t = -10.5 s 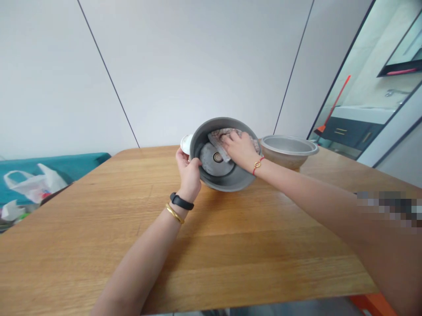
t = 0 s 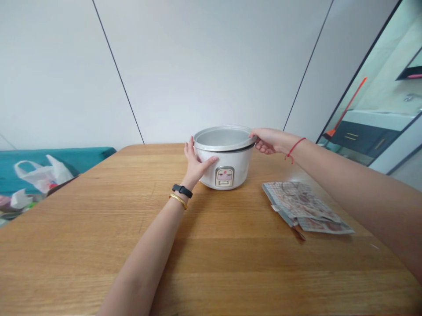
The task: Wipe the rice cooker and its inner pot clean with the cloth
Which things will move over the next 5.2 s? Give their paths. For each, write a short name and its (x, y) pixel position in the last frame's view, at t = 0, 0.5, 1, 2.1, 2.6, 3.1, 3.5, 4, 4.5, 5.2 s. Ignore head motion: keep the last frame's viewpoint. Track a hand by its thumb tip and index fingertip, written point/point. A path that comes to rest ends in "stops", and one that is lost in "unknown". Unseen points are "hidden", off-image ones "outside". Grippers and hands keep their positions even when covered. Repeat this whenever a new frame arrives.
white rice cooker body: (223, 165) (223, 165) (249, 154) (292, 143) stops
metal inner pot: (224, 139) (226, 138) (253, 132) (298, 126) stops
patterned cleaning cloth: (303, 207) (303, 207) (303, 207) (303, 207) (311, 192) (317, 181) stops
right hand: (247, 137)/(251, 141) (213, 172)/(208, 143) (243, 160)/(244, 138) (282, 157)/(295, 143) unknown

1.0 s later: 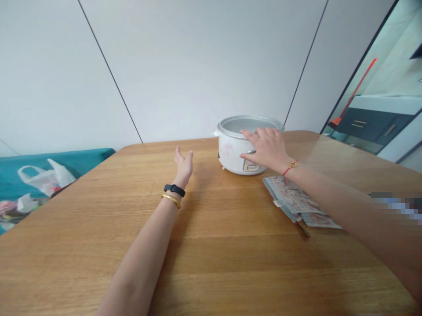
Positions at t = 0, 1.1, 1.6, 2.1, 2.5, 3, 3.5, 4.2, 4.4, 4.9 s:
white rice cooker body: (247, 149) (293, 135) stops
metal inner pot: (251, 126) (299, 116) stops
patterned cleaning cloth: (298, 204) (298, 204) (311, 186) (321, 174) stops
left hand: (191, 152)/(179, 145) (182, 175)/(181, 174) (181, 176)/(182, 175) (180, 176)/(182, 176) (182, 175)/(181, 175) (183, 176)/(178, 169) (183, 177)/(180, 172) stops
right hand: (241, 155)/(242, 133) (283, 151)/(297, 134) unknown

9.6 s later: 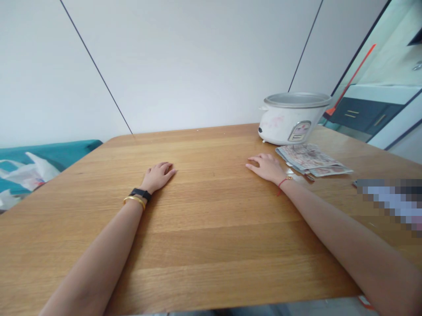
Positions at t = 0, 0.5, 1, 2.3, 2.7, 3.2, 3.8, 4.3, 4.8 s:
left hand: (174, 169)/(172, 166) (175, 170)/(172, 165) (174, 169)/(168, 160) (175, 169)/(168, 156) (173, 168)/(168, 157) (174, 168)/(166, 153) (173, 169)/(166, 159) (173, 169)/(160, 151) (174, 169)/(169, 164)
right hand: (246, 164)/(248, 160) (249, 163)/(248, 160) (250, 160)/(250, 156) (251, 162)/(254, 155) (252, 161)/(256, 151) (252, 162)/(256, 151) (252, 162)/(254, 156) (252, 162)/(254, 155) (252, 162)/(253, 159)

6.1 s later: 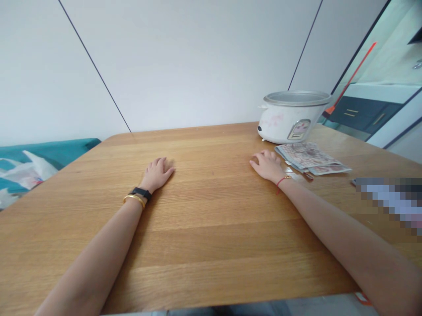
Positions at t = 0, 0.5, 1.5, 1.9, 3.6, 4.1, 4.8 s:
white rice cooker body: (292, 119) (292, 119) (289, 121) (263, 124) (145, 133) stops
metal inner pot: (298, 98) (298, 98) (296, 98) (267, 101) (139, 112) stops
patterned cleaning cloth: (312, 158) (312, 158) (312, 158) (312, 158) (291, 157) (221, 163) (129, 171)
left hand: (173, 168)/(165, 158) (173, 168)/(169, 164) (173, 169)/(170, 166) (173, 168)/(171, 165) (183, 167)/(177, 152) unknown
right hand: (251, 161)/(253, 157) (251, 161)/(252, 160) (282, 114)/(299, 107) (253, 119)/(266, 115) (245, 161)/(249, 157) (241, 162)/(241, 153) (248, 160)/(249, 158)

